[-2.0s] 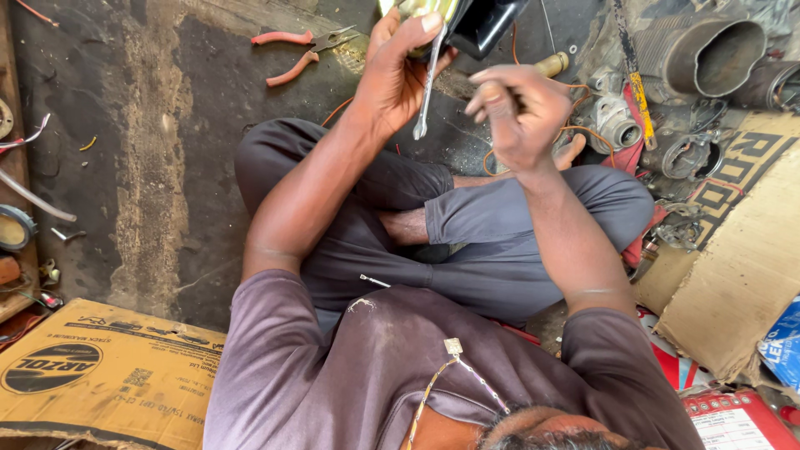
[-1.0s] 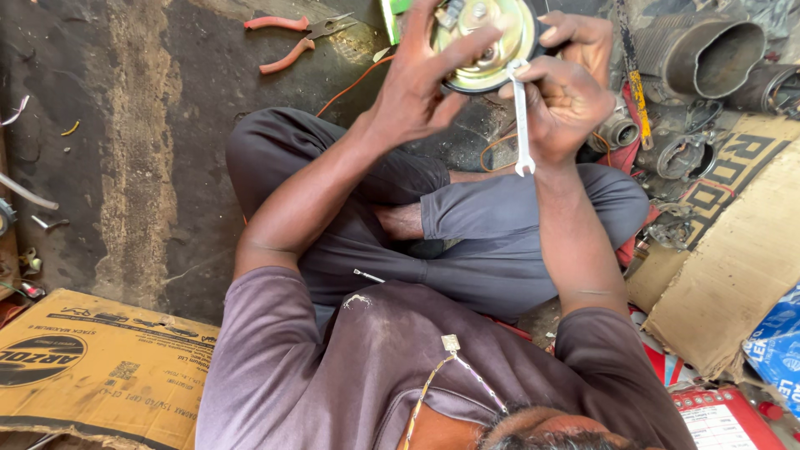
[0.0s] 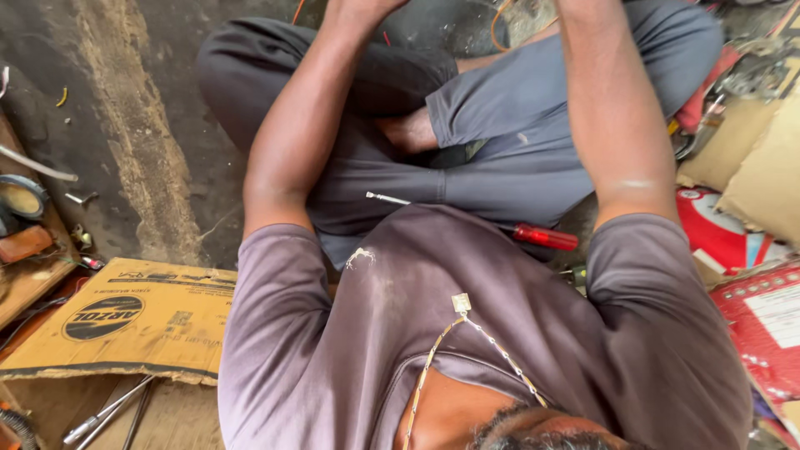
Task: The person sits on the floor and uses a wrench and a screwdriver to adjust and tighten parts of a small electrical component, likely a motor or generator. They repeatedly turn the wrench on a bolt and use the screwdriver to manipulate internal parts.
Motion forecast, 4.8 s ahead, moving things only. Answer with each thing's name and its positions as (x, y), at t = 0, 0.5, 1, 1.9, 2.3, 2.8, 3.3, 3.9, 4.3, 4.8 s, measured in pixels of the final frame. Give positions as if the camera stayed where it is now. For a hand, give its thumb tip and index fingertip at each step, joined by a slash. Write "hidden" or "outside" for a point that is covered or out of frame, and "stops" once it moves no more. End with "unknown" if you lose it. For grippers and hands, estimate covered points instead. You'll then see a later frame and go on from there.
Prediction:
long red-handled screwdriver: (500, 228) (500, 228) (500, 228) (494, 183) (520, 83) (510, 70) (515, 66) (526, 71) stops

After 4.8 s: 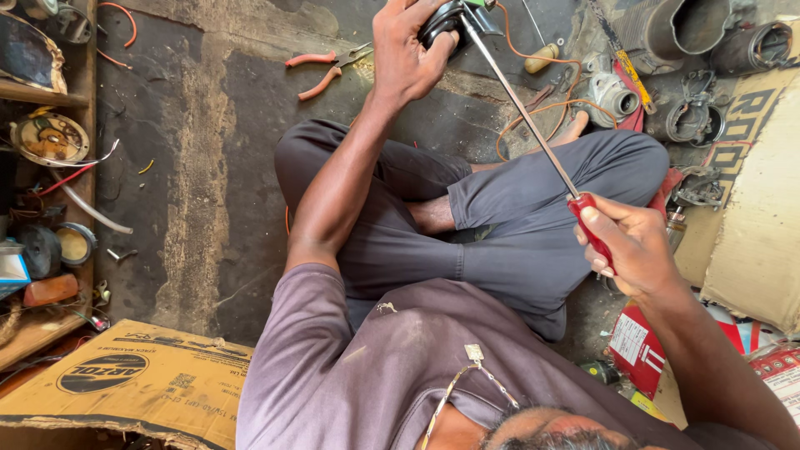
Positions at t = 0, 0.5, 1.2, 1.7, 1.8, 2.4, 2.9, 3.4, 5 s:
black and brass electric horn: (449, 19) (441, 19) (444, 18) (447, 22) (448, 19) (485, 87) (505, 108) (503, 83) hidden
small silver wrench: hidden hidden hidden hidden hidden (548, 67) (604, 118) hidden (519, 29)
long red-handled screwdriver: (542, 143) (537, 138) (537, 137) (539, 138) (538, 140) (479, 263) stops
left hand: (446, 34)/outside (442, 29)/(436, 13) (442, 30)/(440, 8) (446, 31)/(439, 11) (446, 33)/(443, 5) (485, 101)/(502, 58) (492, 127)/(519, 72) (490, 105)/(525, 69) unknown
right hand: (589, 212)/(572, 200) (573, 213)/(584, 190) (584, 210)/(569, 192) (589, 207)/(569, 197) (588, 213)/(570, 204) (505, 290)/(516, 267) (591, 99)/(587, 104) (543, 67)/(531, 85) (519, 33)/(513, 17)

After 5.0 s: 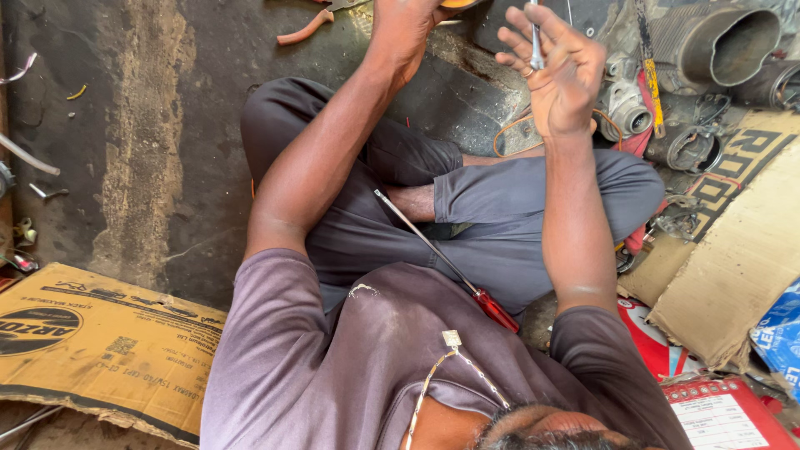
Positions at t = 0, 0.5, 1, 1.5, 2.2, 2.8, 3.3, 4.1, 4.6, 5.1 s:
small silver wrench: (535, 35) (507, 33) (490, 53) (524, 59) (529, 64) (525, 66) (521, 61) (516, 61) (517, 58) (502, 49)
right hand: (536, 40)/(531, 19) (514, 46)/(510, 25) (490, 66)/(487, 39) (501, 42)/(518, 13) (510, 38)/(520, 36) (507, 44)/(519, 28) (506, 43)/(513, 42) (503, 47)/(516, 37) (506, 45)/(514, 43) (508, 52)/(494, 53)

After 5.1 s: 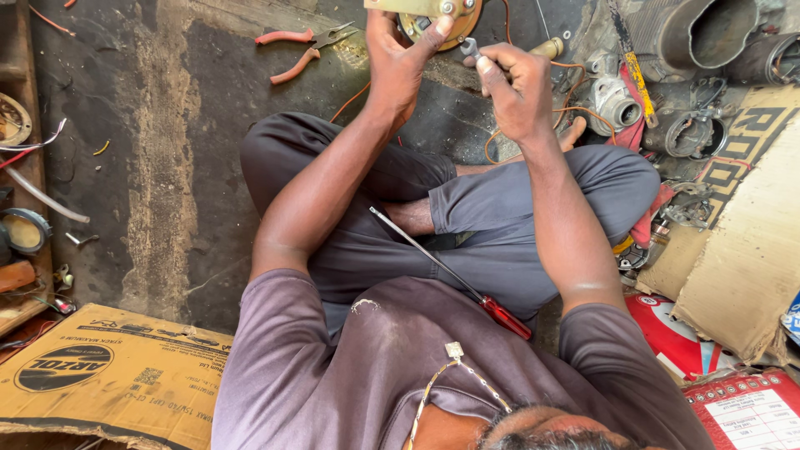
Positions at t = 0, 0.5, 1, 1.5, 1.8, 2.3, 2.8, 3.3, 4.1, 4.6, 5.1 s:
black and brass electric horn: (434, 15) (437, 17) (433, 17) (442, 21) (431, 17) (441, 22) (439, 20) (437, 21) (449, 24) (454, 21) (421, 27)
small silver wrench: (476, 58) (477, 78) (474, 69) (456, 84) (472, 80) (455, 86) (477, 60) (459, 88) (476, 94) (470, 92) (369, 29)
left hand: (446, 24)/outside (450, 31)/outside (446, 27)/outside (454, 34)/(426, 6) (444, 23)/outside (453, 33)/(426, 4) (449, 30)/outside (451, 31)/(426, 2) (466, 49)/(441, 6) (458, 47)/(452, 5) (389, 8)/(428, 4)
right hand: (481, 59)/(470, 62) (475, 61)/(464, 70) (477, 63)/(465, 72) (455, 76)/(450, 75) (468, 69)/(458, 75) (450, 78)/(450, 80) (479, 65)/(469, 68) (452, 84)/(453, 91) (464, 82)/(461, 82) (512, 86)/(484, 88) (488, 317)/(496, 298)

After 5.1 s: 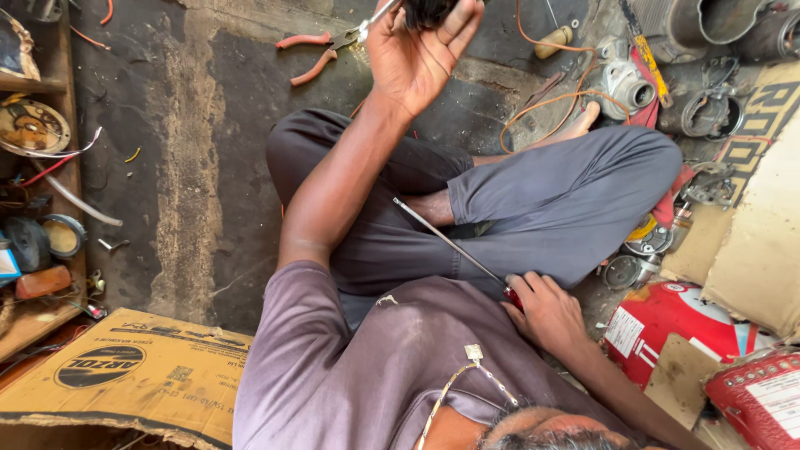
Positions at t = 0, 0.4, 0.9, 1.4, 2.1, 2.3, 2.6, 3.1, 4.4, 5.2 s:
black and brass electric horn: (428, 11) (452, 34) (505, 49) (518, 70) (530, 161) (526, 162) (526, 171) (517, 175) (446, 83) (443, 81)
small silver wrench: (378, 16) (385, 25) (514, 81) (556, 90) (576, 122) (574, 116) (565, 120) (549, 127) hidden hidden
long red-handled screwdriver: (472, 260) (556, 196) (583, 74) (596, 72) (622, 125) (612, 124) (591, 130) (566, 137) (518, 171) (533, 171)
left hand: outside (428, 7)/(473, 32) (499, 49)/(501, 43) (520, 69)/(503, 56) (543, 172)/(501, 152) (535, 174)/(502, 124) (535, 183)/(520, 141) (526, 178)/(520, 150) (455, 77)/(428, 59) (450, 81)/(431, 63)
right hand: (504, 302)/(512, 284) (549, 251)/(542, 241) (534, 83)/(548, 58) (539, 81)/(553, 75) (562, 143)/(568, 137) (557, 145)/(564, 133) (544, 149)/(550, 140) (528, 145)/(535, 145) (541, 230)/(543, 191) (571, 233)/(572, 202)

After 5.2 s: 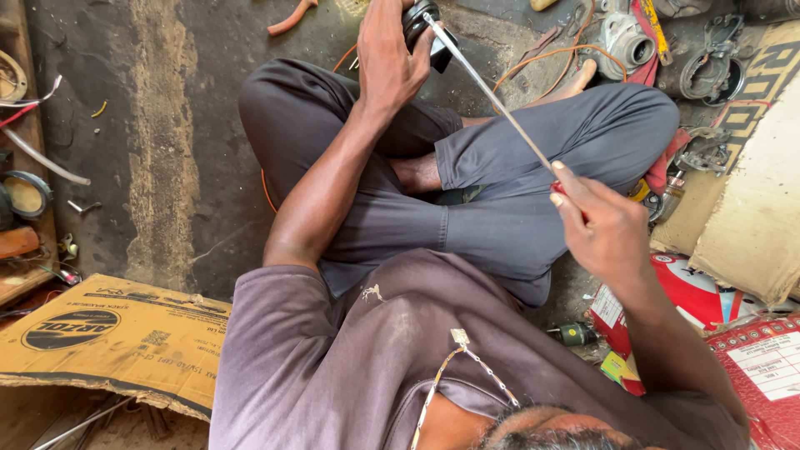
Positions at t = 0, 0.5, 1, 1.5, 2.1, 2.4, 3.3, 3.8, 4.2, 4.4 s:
black and brass electric horn: (425, 27) (424, 28) (424, 30) (428, 28) (427, 29) (426, 30) (432, 73) (438, 75) stops
long red-handled screwdriver: (519, 129) (520, 130) (512, 137) (521, 141) (517, 141) (524, 135) (527, 153) (521, 158) stops
left hand: (433, 29)/(411, 5) (434, 23)/(406, 3) (434, 26)/(410, 3) (433, 33)/(416, 5) (438, 28)/(418, 2) (435, 31)/(417, 2) (436, 73)/(425, 50) stops
right hand: (557, 197)/(560, 164) (563, 201)/(575, 169) (563, 209)/(561, 187) (573, 209)/(564, 189) (564, 211)/(546, 196) (565, 212)/(571, 182) (571, 214)/(578, 186) (569, 211)/(551, 202) (565, 212)/(582, 185) (555, 218)/(570, 191)

